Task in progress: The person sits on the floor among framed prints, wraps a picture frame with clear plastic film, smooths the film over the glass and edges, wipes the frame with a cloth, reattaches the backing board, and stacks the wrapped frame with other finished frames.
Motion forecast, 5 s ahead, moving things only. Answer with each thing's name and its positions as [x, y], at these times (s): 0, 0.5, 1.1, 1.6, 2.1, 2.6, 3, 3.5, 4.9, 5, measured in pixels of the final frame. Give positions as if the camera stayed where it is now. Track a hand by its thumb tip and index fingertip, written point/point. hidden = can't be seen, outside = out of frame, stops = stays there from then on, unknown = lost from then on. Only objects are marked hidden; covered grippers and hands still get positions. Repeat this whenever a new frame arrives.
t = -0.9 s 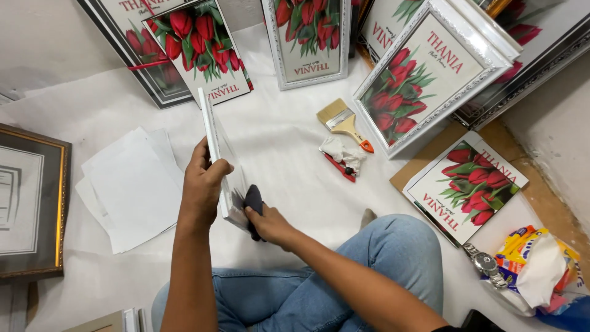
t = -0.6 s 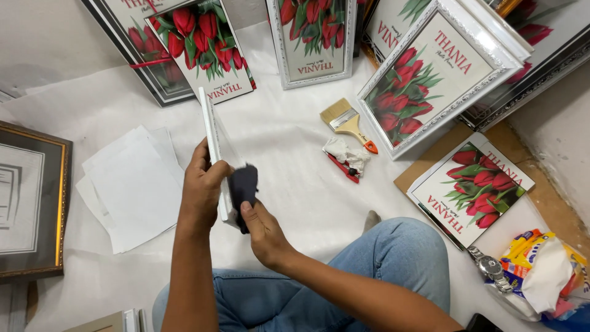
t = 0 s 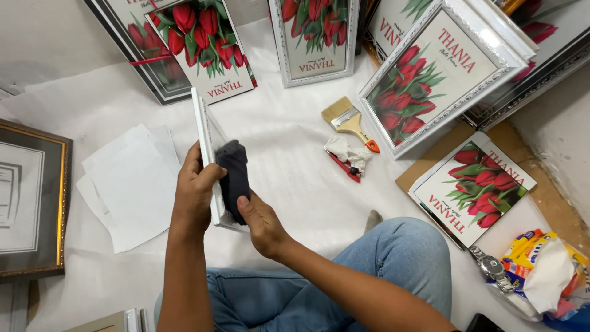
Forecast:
white picture frame with brown backing: [217, 166] [215, 171] [222, 164] [214, 160] [214, 169] [209, 172] [192, 171] [189, 161] stops
dark navy cloth: [234, 177] [237, 188] [227, 117] [241, 143] [258, 207] [246, 202] [201, 136] [244, 150] [236, 139] [244, 154]
left hand: [226, 174]/[210, 137] [221, 181]/[206, 143] [235, 178]/[220, 141] [216, 175]/[207, 137] [215, 179]/[206, 143] [204, 178]/[204, 145] [192, 173]/[198, 146] [190, 174]/[186, 136] [192, 178]/[187, 140] [193, 178]/[188, 139]
right hand: [243, 196]/[227, 190] [242, 206]/[234, 198] [225, 128]/[221, 117] [242, 145]/[239, 140] [256, 216]/[252, 210] [243, 221]/[235, 207] [208, 163]/[194, 139] [238, 155]/[241, 146] [227, 141]/[227, 135] [236, 154]/[240, 149]

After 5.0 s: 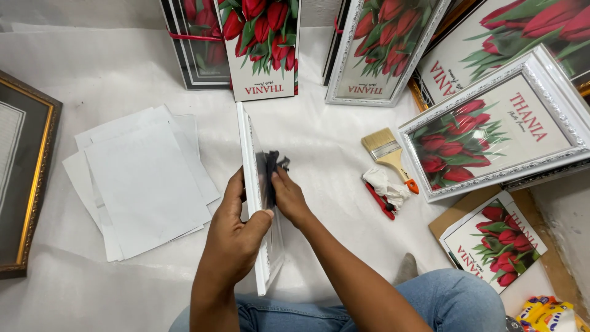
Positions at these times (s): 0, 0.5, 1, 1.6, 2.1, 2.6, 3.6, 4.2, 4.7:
white picture frame with brown backing: [259, 198] [261, 209] [301, 202] [350, 197] [342, 200] [357, 189] [409, 72] [398, 59] [387, 48]
dark navy cloth: [272, 173] [305, 283] [353, 268] stops
left hand: [265, 219]/[258, 165] [271, 227]/[261, 171] [306, 202]/[290, 177] [290, 203]/[269, 197] [273, 206]/[264, 208] [266, 182]/[278, 204] [300, 178]/[306, 194] [298, 177]/[301, 192] [298, 174]/[302, 190]
right hand: [275, 177]/[274, 169] [325, 282]/[310, 285] [360, 277]/[317, 199] [390, 196]/[397, 189] [383, 192]/[400, 186] [394, 182]/[410, 178] [439, 60]/[442, 46] [419, 31]/[421, 8] [408, 14]/outside

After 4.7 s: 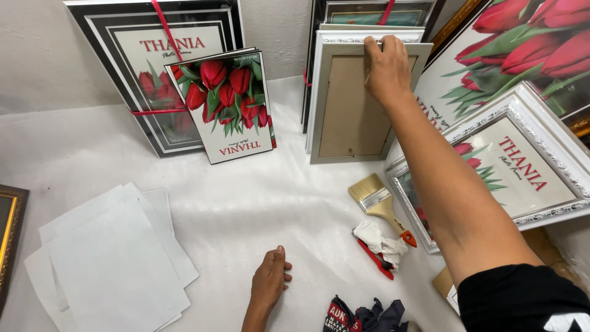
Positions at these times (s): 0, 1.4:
white picture frame with brown backing: [360, 101] [400, 110]
left hand: [279, 246]/[288, 257] [329, 306]/[300, 262]
right hand: [378, 63]/[368, 40] outside

